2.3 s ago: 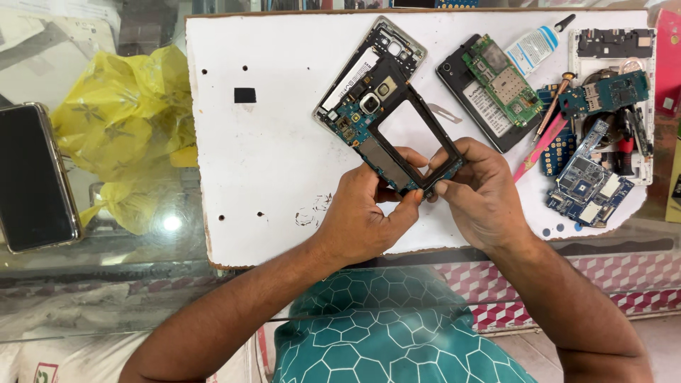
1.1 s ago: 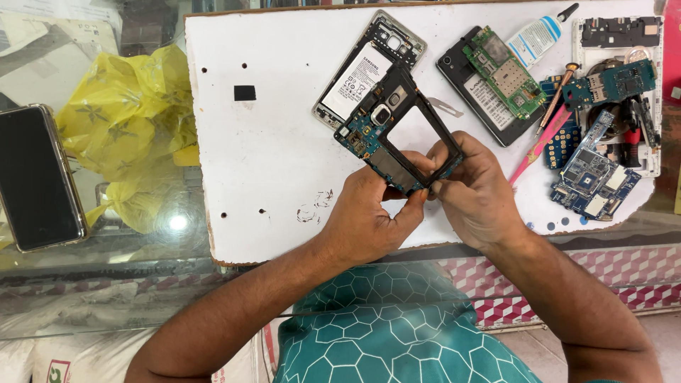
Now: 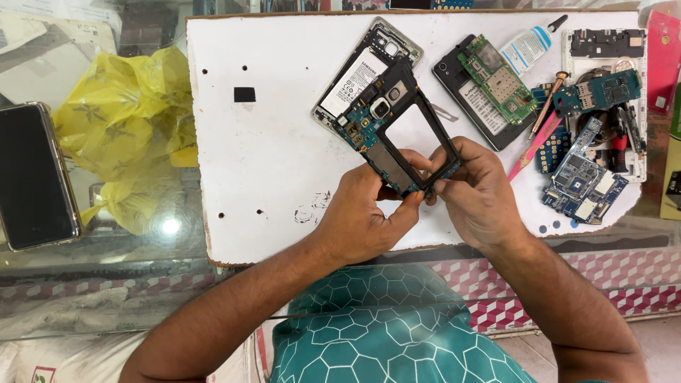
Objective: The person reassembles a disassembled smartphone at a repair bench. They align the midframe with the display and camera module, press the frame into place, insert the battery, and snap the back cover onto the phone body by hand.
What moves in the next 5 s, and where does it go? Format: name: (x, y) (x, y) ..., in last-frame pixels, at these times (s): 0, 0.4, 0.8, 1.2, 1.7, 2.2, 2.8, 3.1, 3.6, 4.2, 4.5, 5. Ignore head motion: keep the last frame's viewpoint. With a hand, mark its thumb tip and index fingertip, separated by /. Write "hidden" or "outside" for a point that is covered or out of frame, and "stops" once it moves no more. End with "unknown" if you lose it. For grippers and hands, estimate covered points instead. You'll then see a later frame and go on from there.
black phone midframe with motherboard: (396, 129) (401, 131) (407, 134) (392, 113) (394, 107) (286, 26) (220, 20) (188, 14) (223, 99) (272, 78) (273, 89) (273, 75)
white Samsung phone battery: (354, 84) (354, 84) (354, 84) (354, 84) (354, 84) (354, 84) (354, 84) (354, 84) (344, 92) (418, 166) (408, 172) (408, 172)
left hand: (417, 200)/(427, 163) (419, 199)/(429, 167) (426, 210)/(439, 161) (406, 196)/(413, 133) (380, 133)/(387, 129) (278, 57)/(289, 49) (199, 25)/outside (162, 22)/outside (206, 97)/(224, 79) (270, 74)/(272, 54) (260, 70)/(272, 52) (259, 69)/(264, 31)
right hand: (435, 184)/(436, 169) (433, 191)/(436, 171) (437, 191)/(437, 165) (456, 159)/(439, 150) (446, 155)/(435, 145) (482, 108)/(493, 89) (401, 153)/(415, 117) (352, 125)/(378, 67) (341, 116)/(367, 50) (442, 140)/(455, 106) (389, 150)/(420, 54) (357, 159)/(392, 48)

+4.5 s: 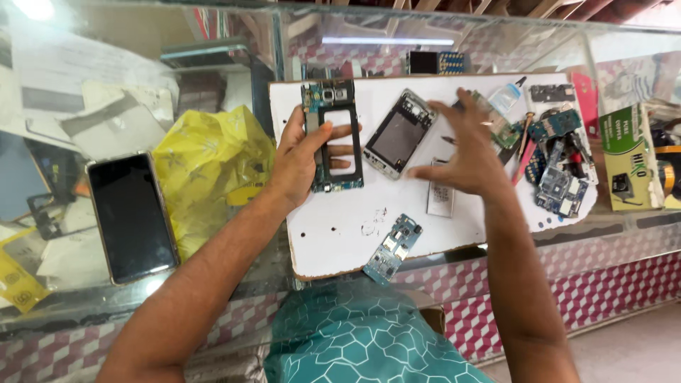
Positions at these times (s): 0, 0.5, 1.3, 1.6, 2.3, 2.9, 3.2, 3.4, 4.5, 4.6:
black phone midframe with motherboard: (332, 135) (326, 125) (347, 135) (348, 137) (369, 149) (375, 157) (374, 164) (377, 168) (405, 165) (406, 165)
white Samsung back cover: (401, 134) (401, 131) (415, 149) (434, 154) (409, 153) (437, 141) (408, 168) (401, 172) (412, 165) (411, 165)
left hand: (326, 121)/(330, 108) (317, 121)/(319, 94) (363, 141)/(358, 114) (367, 140)/(359, 118) (385, 174)/(381, 146) (369, 151)/(385, 135) (373, 161)/(381, 137) (380, 173)/(386, 137) (420, 209)/(401, 125) (415, 209)/(401, 124)
right hand: (414, 178)/(432, 107) (390, 187)/(416, 103) (414, 204)/(438, 103) (418, 217)/(458, 106) (379, 215)/(416, 108) (414, 211)/(452, 101) (398, 235)/(417, 129) (391, 238)/(409, 131) (387, 220)/(428, 139) (386, 217)/(427, 139)

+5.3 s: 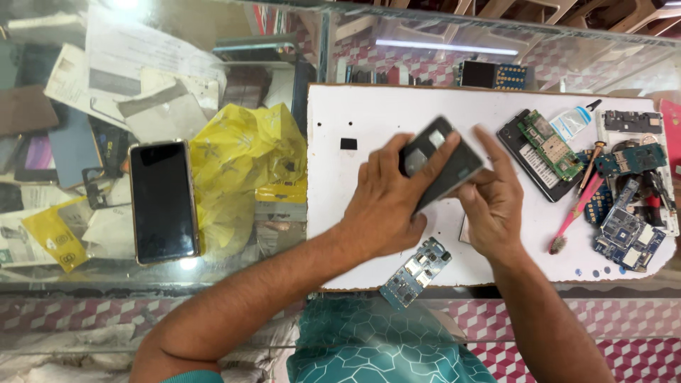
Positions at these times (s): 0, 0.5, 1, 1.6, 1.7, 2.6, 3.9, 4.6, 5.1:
black phone midframe with motherboard: (438, 165) (444, 174) (456, 162) (427, 168) (429, 171) (481, 171) (415, 158) (424, 171) (427, 171)
white Samsung back cover: (441, 168) (442, 172) (455, 161) (418, 166) (419, 170) (388, 143) (352, 123) (384, 127) (386, 127)
white Samsung phone battery: (467, 226) (467, 226) (467, 226) (467, 226) (467, 226) (467, 226) (489, 216) (439, 184) (465, 161)
left hand: (418, 211)/(451, 140) (425, 200)/(441, 158) (417, 191)/(430, 154) (411, 179)/(426, 144) (417, 194)/(421, 141) (397, 164)/(407, 136) (381, 152)/(370, 131) (408, 159)/(397, 133) (411, 156)/(398, 131)
right hand: (464, 185)/(479, 130) (482, 163)/(480, 142) (503, 157)/(505, 126) (442, 182)/(468, 138) (427, 189)/(454, 147) (473, 185)/(460, 155) (478, 221)/(483, 182) (447, 183)/(450, 160) (472, 171)/(487, 170)

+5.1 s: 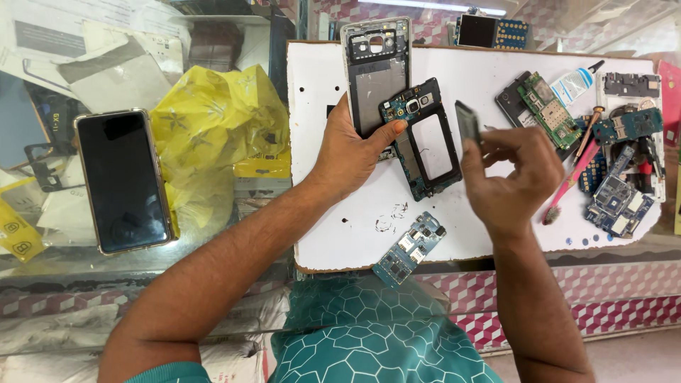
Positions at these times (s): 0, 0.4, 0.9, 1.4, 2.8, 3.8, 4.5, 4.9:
black phone midframe with motherboard: (421, 139) (421, 138) (417, 134) (414, 136) (440, 114) hidden hidden hidden
white Samsung back cover: (378, 90) (379, 88) (366, 82) (363, 83) (408, 122) (422, 119) (418, 115) (414, 116)
white Samsung phone battery: (468, 128) (434, 146) (431, 143) (427, 144) (445, 128) hidden hidden hidden
left hand: (405, 123)/(391, 95) (403, 123)/(392, 96) (393, 115)/(381, 89) (390, 115)/(381, 90) (414, 136)/(406, 95) (419, 144)/(401, 84) (420, 141)/(412, 133) (414, 135)/(412, 132)
right hand: (469, 138)/(486, 138) (413, 153)/(436, 136) (445, 156)/(455, 109) (438, 165)/(439, 140) (442, 152)/(463, 113) (457, 140)/(444, 113) (443, 153)/(439, 122) (444, 154)/(440, 119)

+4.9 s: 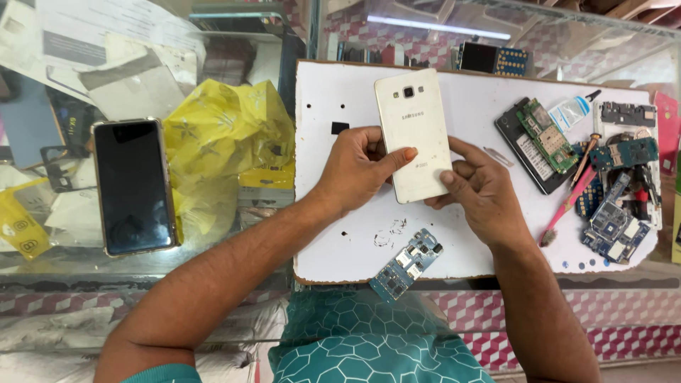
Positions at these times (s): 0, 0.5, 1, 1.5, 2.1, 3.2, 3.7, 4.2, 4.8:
black phone midframe with motherboard: hidden hidden (391, 143) (393, 149) (402, 152) (401, 140) (400, 137) (395, 130) (441, 147)
white Samsung back cover: (414, 136) (412, 127) (389, 145) (392, 149) (401, 152) (400, 140) (399, 137) (394, 130) (441, 147)
white Samsung phone battery: hidden hidden (392, 154) (397, 163) (403, 166) (398, 153) (396, 149) (393, 142) (447, 154)
left hand: (413, 154)/(412, 152) (412, 149)/(412, 143) (402, 149)/(404, 108) (409, 153)/(409, 117) (411, 165)/(411, 147) (400, 141)/(400, 119) (398, 142)/(394, 115) (400, 146)/(385, 106) (380, 146)/(414, 130)
right hand: (442, 174)/(440, 140) (430, 173)/(428, 149) (427, 194)/(410, 170) (417, 190)/(439, 142) (419, 180)/(439, 142) (435, 174)/(436, 145) (439, 173)/(431, 158) (424, 179)/(427, 148) (495, 139)/(495, 122)

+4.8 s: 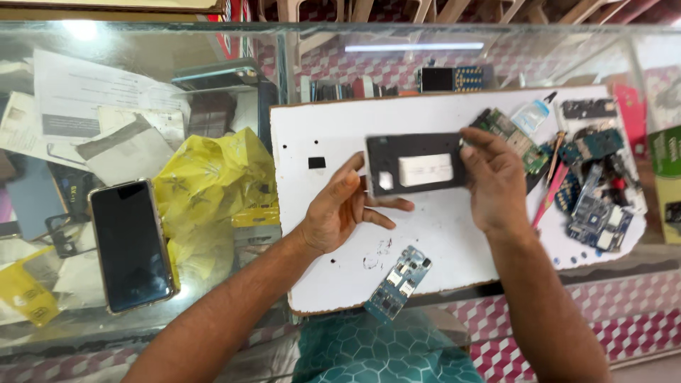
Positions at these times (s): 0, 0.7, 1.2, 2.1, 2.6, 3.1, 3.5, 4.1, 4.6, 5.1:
black phone midframe with motherboard: (419, 164) (398, 233) (374, 238) (374, 237) (385, 222) (384, 226) (384, 231) (379, 219) (365, 194) (371, 197)
white Samsung back cover: (419, 164) (398, 233) hidden hidden (384, 222) (383, 226) (383, 231) (378, 219) (364, 194) (371, 197)
white Samsung phone battery: (426, 169) (405, 231) (382, 233) (376, 225) (394, 220) (394, 221) (395, 227) (389, 217) (370, 187) (379, 187)
left hand: (353, 174)/(387, 153) (378, 198)/(425, 214) (341, 197)/(391, 223) (352, 193)/(371, 201) (395, 206)/(409, 214) (383, 238)/(410, 213) (382, 217)/(415, 218) (338, 172)/(410, 203) (319, 167)/(393, 186) (333, 168)/(402, 179)
right hand: (467, 150)/(465, 134) (419, 202)/(429, 181) (404, 212)/(405, 188) (393, 205)/(389, 182) (402, 187)/(403, 173) (403, 194)/(406, 174) (406, 197)/(411, 178) (391, 240)/(402, 197) (375, 266)/(367, 228) (380, 265)/(370, 222)

